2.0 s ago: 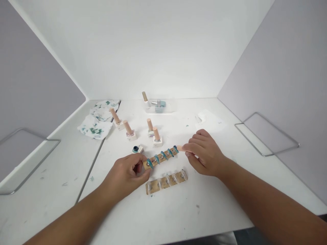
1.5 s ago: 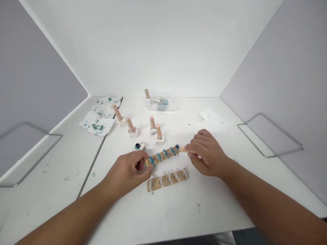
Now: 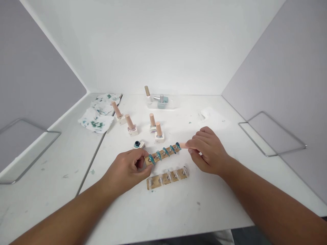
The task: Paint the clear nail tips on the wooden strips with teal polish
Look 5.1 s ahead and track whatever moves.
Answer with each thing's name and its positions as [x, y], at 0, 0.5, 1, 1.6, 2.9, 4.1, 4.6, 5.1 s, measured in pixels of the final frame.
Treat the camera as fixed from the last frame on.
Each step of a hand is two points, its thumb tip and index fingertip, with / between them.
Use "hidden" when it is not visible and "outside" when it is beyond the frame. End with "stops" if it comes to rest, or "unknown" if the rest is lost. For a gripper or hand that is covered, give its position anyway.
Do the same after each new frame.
nail polish brush with peach cap: [185, 146] [184, 145] [185, 144] [185, 146] [189, 151] [185, 143] [185, 148] [186, 149]

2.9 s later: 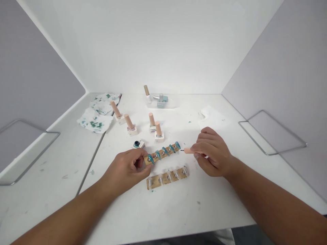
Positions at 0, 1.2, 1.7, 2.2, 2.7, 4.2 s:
nail polish brush with peach cap: [189, 150] [185, 143] [185, 147] [186, 149] [186, 153] [186, 149]
right hand: [198, 152]/[192, 154] [194, 147]/[188, 147] [194, 150]/[186, 151] [196, 151]/[187, 153] [196, 154]/[187, 156] [195, 150]/[190, 152]

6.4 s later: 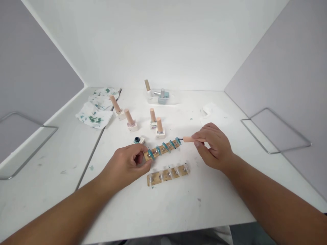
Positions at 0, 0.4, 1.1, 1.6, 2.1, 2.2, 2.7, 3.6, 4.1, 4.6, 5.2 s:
nail polish brush with peach cap: [189, 140] [189, 141] [189, 137] [192, 139] [193, 137] [193, 138] [190, 136] [192, 144] [196, 139] [200, 138] [201, 137]
left hand: [148, 160]/[144, 160] [148, 160]/[145, 157] [148, 160]/[145, 157] [148, 160]/[145, 158] [150, 160]/[146, 159] [150, 160]/[145, 160] [151, 161]/[147, 159] [149, 161]/[144, 158] [150, 162]/[145, 159] [151, 159]/[142, 164] [151, 159]/[145, 150]
right hand: [198, 143]/[194, 143] [198, 144]/[194, 144] [198, 141]/[194, 142] [200, 136]/[195, 139] [199, 132]/[195, 133] [199, 132]/[196, 134] [198, 136]/[193, 135] [200, 141]/[195, 143] [202, 133]/[199, 135] [206, 132]/[203, 134] [208, 130]/[205, 133]

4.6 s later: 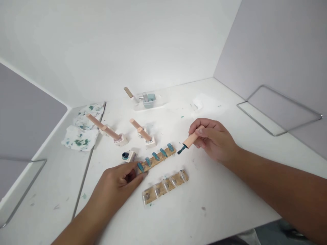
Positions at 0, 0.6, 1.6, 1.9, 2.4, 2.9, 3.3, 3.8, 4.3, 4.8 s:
nail polish brush with peach cap: [190, 140] [192, 138] [196, 170] [193, 171] [190, 172] [189, 171] [189, 176] [189, 172] [191, 178] [190, 176]
left hand: [145, 174]/[137, 181] [144, 173]/[140, 162] [146, 205]/[142, 199] stops
right hand: [195, 132]/[193, 136] [197, 130]/[194, 133] [206, 167]/[207, 175] [202, 169]/[204, 178] [198, 169]/[201, 177] [196, 168]/[198, 176] [199, 173]/[200, 182] [201, 170]/[201, 180] [203, 173]/[204, 185] [203, 174]/[201, 183]

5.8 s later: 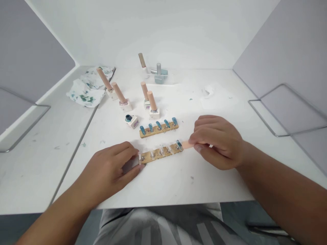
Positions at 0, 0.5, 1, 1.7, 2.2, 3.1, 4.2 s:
nail polish brush with peach cap: [188, 144] [193, 153] [189, 140] [190, 147] [187, 140] [185, 141] [189, 131]
right hand: [201, 144]/[200, 151] [204, 149]/[201, 156] [202, 142]/[199, 148] [200, 145]/[199, 151] [199, 142]/[195, 146] [199, 143]/[194, 147] [199, 128]/[194, 132]

